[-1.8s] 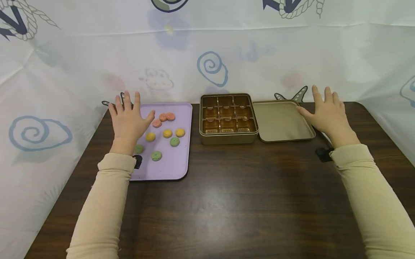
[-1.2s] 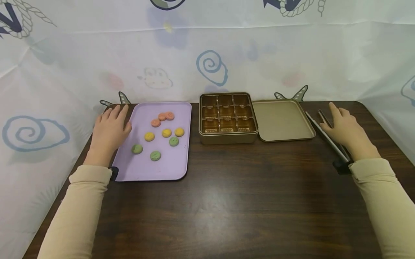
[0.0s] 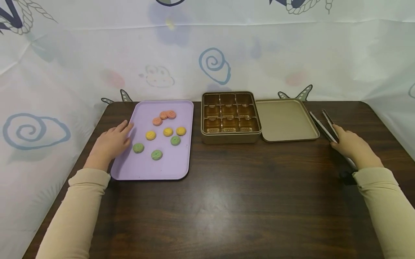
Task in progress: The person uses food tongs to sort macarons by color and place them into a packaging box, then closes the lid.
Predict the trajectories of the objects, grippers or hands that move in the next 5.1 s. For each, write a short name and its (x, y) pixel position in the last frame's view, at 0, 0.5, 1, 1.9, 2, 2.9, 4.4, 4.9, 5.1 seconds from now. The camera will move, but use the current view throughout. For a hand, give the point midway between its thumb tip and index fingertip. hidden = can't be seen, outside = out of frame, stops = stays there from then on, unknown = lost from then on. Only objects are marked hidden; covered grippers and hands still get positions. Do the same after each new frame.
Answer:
metal food tongs: (332, 133) (334, 129) (319, 114) (248, 123) (240, 125) (192, 153) (181, 156) (188, 143) (198, 129)
green macaron: (157, 155) (157, 155) (157, 155) (157, 155) (157, 155) (157, 155) (159, 154) (163, 139) (173, 122)
left hand: (126, 130) (126, 133) (123, 133) (120, 135) stops
right hand: (328, 134) (332, 132) (318, 121) (255, 131) (248, 134) (202, 156) (189, 159) (197, 147) (206, 134)

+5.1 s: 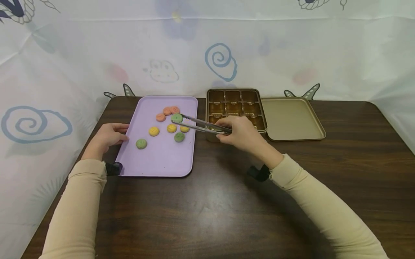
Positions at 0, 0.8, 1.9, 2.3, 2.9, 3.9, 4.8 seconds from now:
metal food tongs: (204, 126) (236, 102) (227, 104) (212, 118) (202, 139) (202, 142) (227, 112)
green macaron: (177, 119) (216, 94) (216, 100) stops
green macaron: (179, 137) (179, 137) (179, 137) (179, 137) (179, 137) (179, 137) (203, 102)
right hand: (211, 131) (240, 109) (234, 110) (220, 125) (210, 143) (208, 145) (234, 120)

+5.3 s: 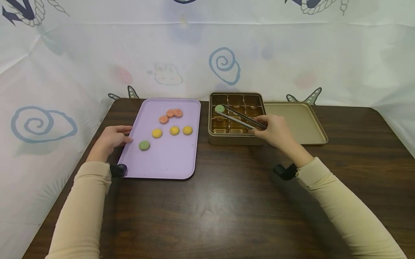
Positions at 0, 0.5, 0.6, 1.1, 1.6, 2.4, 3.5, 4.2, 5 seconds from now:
metal food tongs: (242, 119) (242, 120) (242, 119) (226, 122) (194, 137) (170, 151) (173, 145) (212, 122) (244, 131)
green macaron: (220, 109) (221, 110) (219, 118) stops
green macaron: (144, 145) (144, 145) (144, 145) (144, 145) (144, 145) (144, 145) (148, 140) (187, 110) (220, 120)
right hand: (248, 125) (250, 126) (249, 126) (233, 128) (202, 141) (178, 153) (180, 149) (221, 131) (254, 138)

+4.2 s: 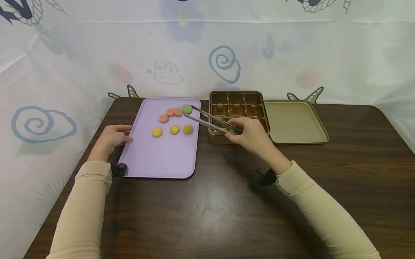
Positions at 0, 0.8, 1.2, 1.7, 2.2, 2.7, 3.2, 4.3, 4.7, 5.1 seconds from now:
metal food tongs: (212, 122) (245, 130) (245, 131) (243, 130) (222, 128) (197, 130) (182, 136) (178, 138) (180, 136) (187, 126)
green macaron: (187, 109) (220, 119) (220, 121) (220, 131) stops
yellow macaron: (157, 132) (157, 132) (157, 132) (157, 132) (157, 132) (157, 132) (157, 132) (157, 133) (159, 130) (163, 115)
right hand: (221, 130) (254, 137) (255, 139) (252, 137) (230, 135) (206, 135) (190, 142) (184, 144) (188, 142) (195, 134)

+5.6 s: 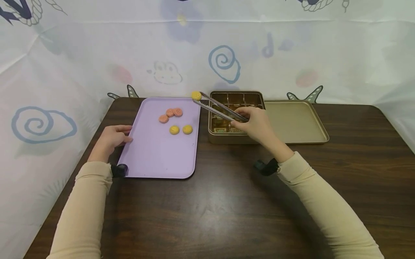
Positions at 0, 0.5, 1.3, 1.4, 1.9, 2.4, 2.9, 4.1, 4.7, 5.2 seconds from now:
metal food tongs: (219, 109) (249, 106) (255, 110) (255, 109) (246, 109) (225, 115) (205, 127) (192, 137) (190, 136) (190, 140)
yellow macaron: (196, 96) (228, 92) (236, 101) (233, 107) stops
right hand: (228, 119) (254, 115) (261, 118) (261, 118) (252, 118) (232, 123) (213, 134) (199, 143) (195, 143) (195, 145)

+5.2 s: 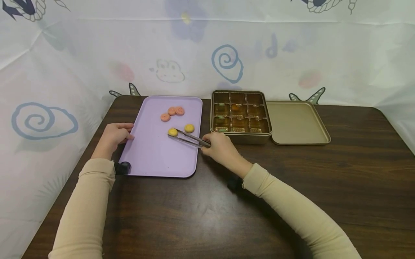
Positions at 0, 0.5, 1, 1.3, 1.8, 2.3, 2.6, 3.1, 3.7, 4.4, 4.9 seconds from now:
metal food tongs: (192, 139) (195, 133) (222, 119) (245, 117) (260, 120) (262, 122) (261, 120) (251, 118) (227, 129) (209, 138) (207, 138)
yellow macaron: (172, 132) (174, 124) (199, 106) (221, 103) (239, 106) (241, 109) (236, 115) stops
right hand: (196, 145) (201, 139) (229, 127) (249, 126) (265, 128) (267, 130) (267, 130) (259, 128) (234, 137) (216, 147) (212, 146)

